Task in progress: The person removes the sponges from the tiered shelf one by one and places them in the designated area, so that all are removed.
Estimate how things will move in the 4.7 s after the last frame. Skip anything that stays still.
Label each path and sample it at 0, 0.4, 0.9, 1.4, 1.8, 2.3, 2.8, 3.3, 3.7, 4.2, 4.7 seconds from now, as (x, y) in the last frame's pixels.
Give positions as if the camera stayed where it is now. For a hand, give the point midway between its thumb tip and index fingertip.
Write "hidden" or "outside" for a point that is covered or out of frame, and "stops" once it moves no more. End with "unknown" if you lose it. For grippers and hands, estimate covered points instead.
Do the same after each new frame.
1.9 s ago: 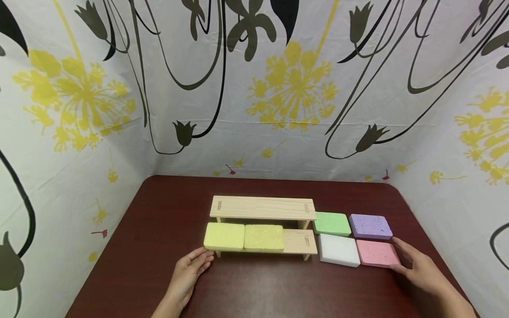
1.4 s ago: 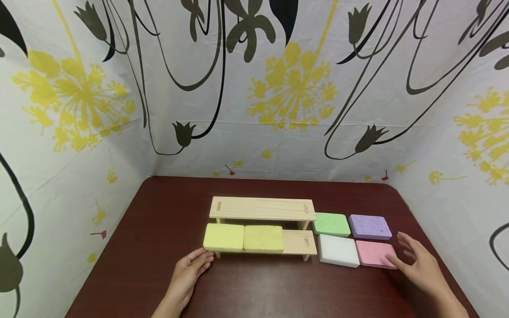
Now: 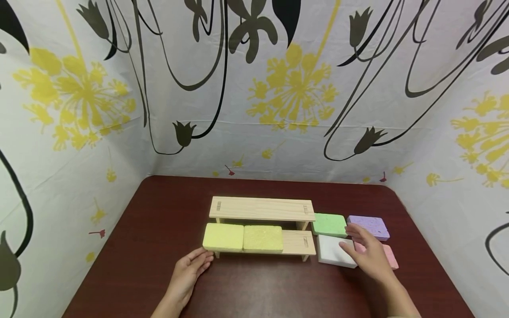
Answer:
right hand: (348, 235) (342, 233) (333, 233) (326, 232) (318, 233) (313, 234) (297, 239) (288, 239) (284, 239) (279, 240) (279, 240)

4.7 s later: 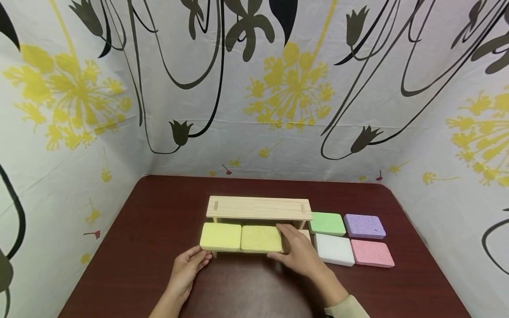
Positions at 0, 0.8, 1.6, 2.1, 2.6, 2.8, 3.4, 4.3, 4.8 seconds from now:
darker yellow sponge: (262, 238) (275, 244) (294, 247) (308, 250) (326, 253) (332, 256) (343, 268) (341, 281) (340, 283)
right hand: (276, 239) (290, 246) (309, 249) (324, 255) (341, 258) (348, 260) (358, 272) (357, 282) (333, 259)

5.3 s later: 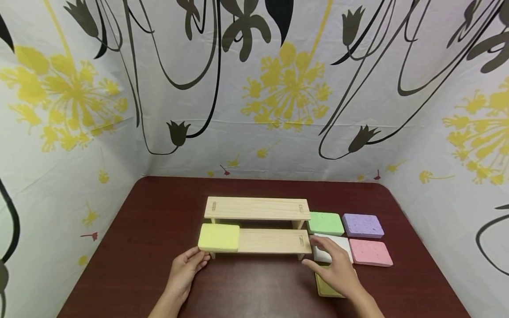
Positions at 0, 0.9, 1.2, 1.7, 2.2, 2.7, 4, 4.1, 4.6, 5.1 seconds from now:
light yellow sponge: (219, 237) (219, 237) (219, 237) (219, 237) (219, 237) (219, 237) (242, 245) (246, 246) (266, 247) (288, 247)
right hand: (311, 249) (284, 246) (275, 245) (257, 243) (244, 241) (238, 239) (259, 247) (263, 247) (283, 249) (304, 250)

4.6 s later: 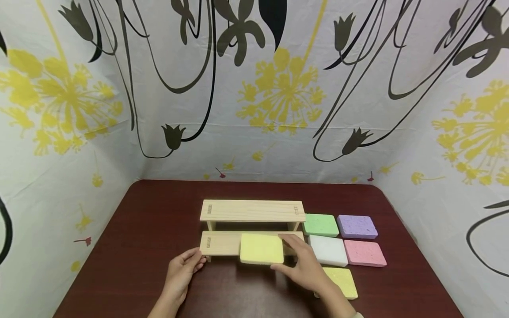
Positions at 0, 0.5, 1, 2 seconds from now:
light yellow sponge: (262, 249) (284, 249) (308, 253) (357, 272)
right hand: (279, 250) (300, 251) (324, 256) (374, 276)

